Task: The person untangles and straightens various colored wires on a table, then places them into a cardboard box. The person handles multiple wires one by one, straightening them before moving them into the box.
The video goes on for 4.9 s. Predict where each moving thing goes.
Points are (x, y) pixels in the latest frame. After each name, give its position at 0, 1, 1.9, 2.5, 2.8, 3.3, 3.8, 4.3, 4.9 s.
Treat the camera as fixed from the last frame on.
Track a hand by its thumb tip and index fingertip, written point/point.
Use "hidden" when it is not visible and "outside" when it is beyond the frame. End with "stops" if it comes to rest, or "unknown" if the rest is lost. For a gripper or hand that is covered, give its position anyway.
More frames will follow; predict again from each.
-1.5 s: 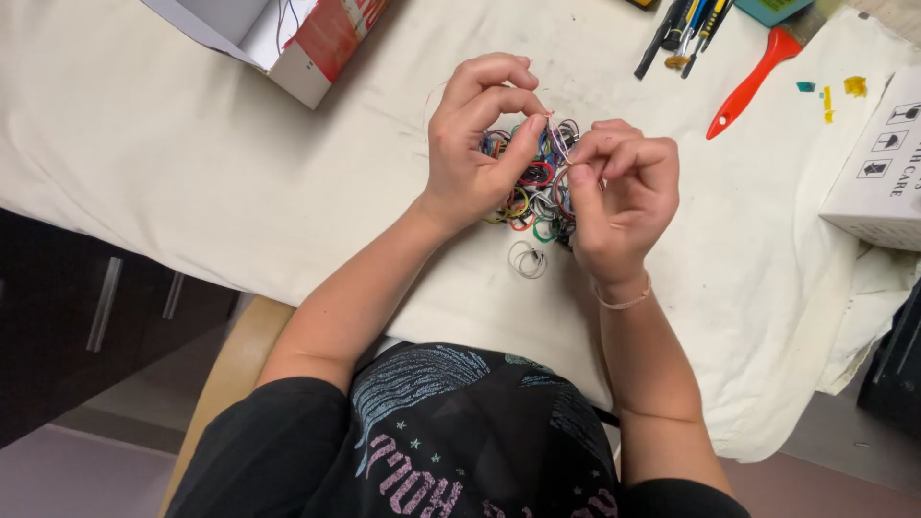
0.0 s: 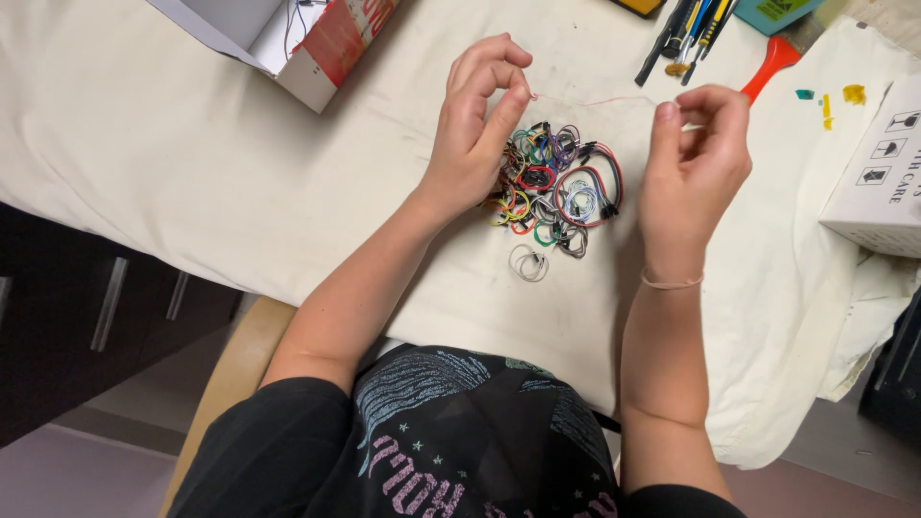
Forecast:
thin pale pink wire: (590, 102) (557, 140) (559, 136) (561, 139) (561, 150) (550, 151) (555, 143) (555, 142) (572, 155)
left hand: (518, 90)/(526, 102) (549, 118)/(559, 140) (547, 123)/(548, 132) (552, 126)/(553, 129) (543, 137)/(557, 143) (526, 132)/(527, 136) (537, 123)/(533, 131) (538, 125)/(541, 133) (557, 191)/(565, 158)
right hand: (674, 106)/(679, 108) (567, 144)/(562, 152) (575, 140)/(564, 140) (566, 143)/(559, 145) (559, 157)/(551, 162) (567, 153)/(560, 159) (570, 142)/(571, 146) (571, 142)/(564, 146) (585, 144)/(579, 150)

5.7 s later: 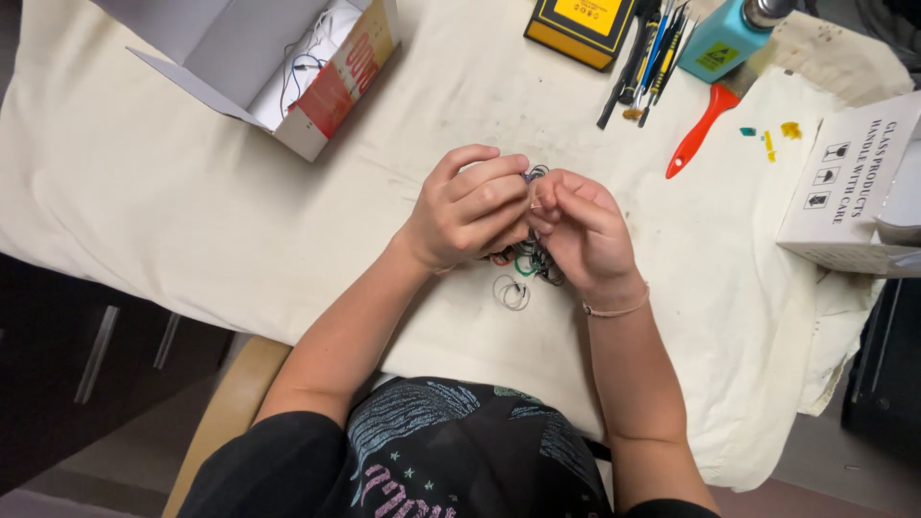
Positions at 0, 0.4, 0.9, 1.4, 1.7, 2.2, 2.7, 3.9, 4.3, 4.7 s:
thin pale pink wire: (534, 199) (537, 212) (544, 206) (556, 226) (547, 230) (537, 223) (598, 156) (678, 83) (687, 93) (633, 165)
left hand: (535, 212)/(523, 205) (526, 217)/(522, 216) (519, 218)/(520, 218) (531, 236)/(539, 236) (534, 238)/(538, 237) (518, 222)/(523, 220) (514, 198)/(515, 203) (528, 186)/(522, 189) (538, 208)/(533, 228) (540, 208)/(523, 245)
right hand: (554, 190)/(549, 207) (543, 207)/(555, 228) (574, 185)/(567, 226) (599, 186)/(589, 246) (574, 213)/(555, 248) (560, 221)/(546, 245) (678, 158)/(673, 142) (701, 172)/(724, 144) (689, 154)/(698, 131) (666, 158)/(671, 145)

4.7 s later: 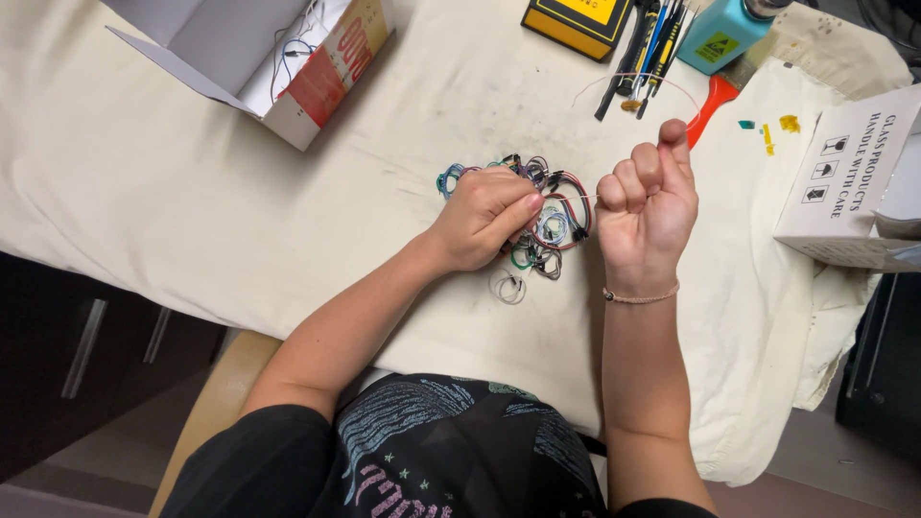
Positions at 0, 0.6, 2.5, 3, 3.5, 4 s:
thin pale pink wire: (633, 151) (622, 151) hidden (253, 79) stops
red, white and blue ribbon cable: (563, 213) (563, 213) (563, 213) (563, 213) (563, 213) (549, 197)
coiled dark multicolored wire: (537, 165) (537, 165) (537, 165) (552, 142) (571, 130) (521, 140)
left hand: (539, 194)/(522, 232) (481, 120)/(504, 143) unknown
right hand: (666, 144)/(671, 131) (705, 124)/(695, 111) (549, 175)/(549, 154) (563, 151)/(555, 136) (588, 135)/(586, 124) (558, 174)/(561, 158)

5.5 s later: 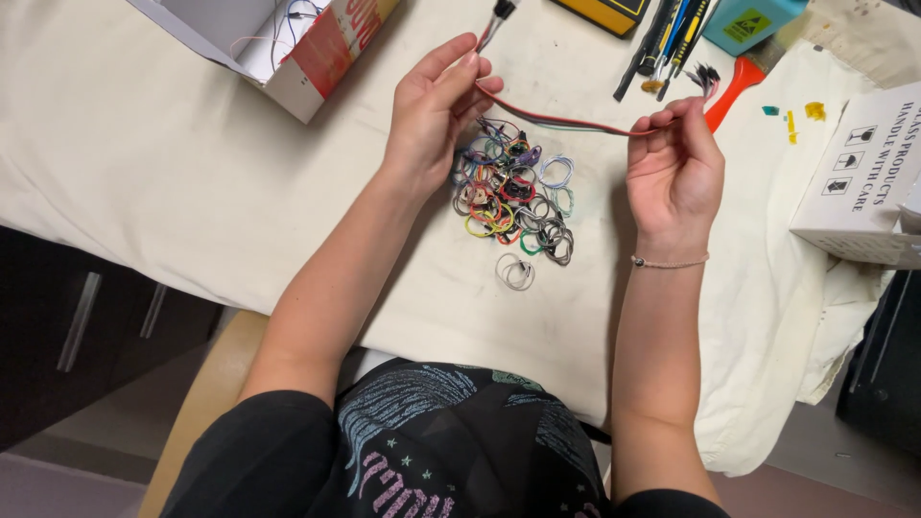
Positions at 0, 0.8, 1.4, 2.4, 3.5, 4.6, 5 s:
red, white and blue ribbon cable: (576, 124) (573, 81) (563, 80) (526, 188) hidden (285, 12) (285, 12)
purple and blue wire bundle: (528, 155) (528, 155) (528, 155) (528, 155) (528, 155) (537, 133) (539, 137)
left hand: (475, 62)/(477, 50) (443, 36)/(439, 51) (435, 31)/(436, 39) (543, 124)/(523, 122) outside (536, 137)/(544, 115) (532, 128)/(549, 102)
right hand: (694, 102)/(690, 103) (711, 102)/(714, 115) (703, 99)/(708, 111) (542, 153)/(569, 103) (594, 122)/(611, 109) (544, 146)/(543, 136) (542, 144)/(545, 142)

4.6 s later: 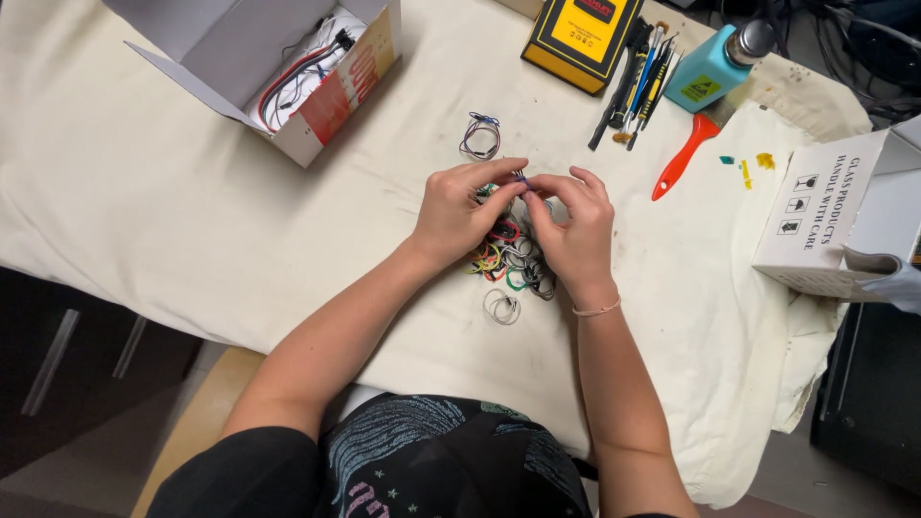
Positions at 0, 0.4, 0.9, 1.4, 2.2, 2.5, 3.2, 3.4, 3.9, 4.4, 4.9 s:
right hand: (526, 192)/(526, 183) (525, 191)/(528, 189) (524, 193)/(528, 192) (526, 188)/(526, 182) (528, 190)/(533, 184) (528, 189)/(534, 182) (540, 186)/(537, 182) (537, 187)/(535, 182) (531, 190)/(537, 188) (522, 195)/(541, 187) (524, 198)/(525, 208)

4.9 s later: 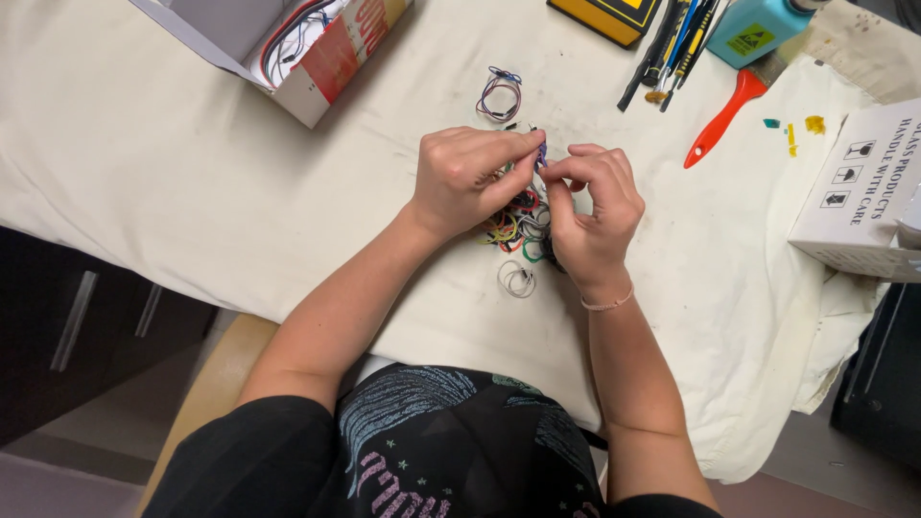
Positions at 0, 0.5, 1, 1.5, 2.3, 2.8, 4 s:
purple and blue wire bundle: (541, 154) (554, 144) (554, 150) (559, 145) (559, 152) (552, 148) (581, 140)
left hand: (533, 152)/(544, 143) (546, 153)/(546, 120) (545, 151)/(550, 134) (549, 155)/(556, 136) (553, 162)/(558, 148) (537, 147)/(548, 144) (541, 137)/(542, 128)
right hand: (547, 161)/(548, 173) (559, 153)/(571, 130) (568, 154)/(573, 130) (573, 148)/(579, 149) (562, 156)/(564, 154) (543, 153)/(568, 130) (570, 148)/(579, 140)

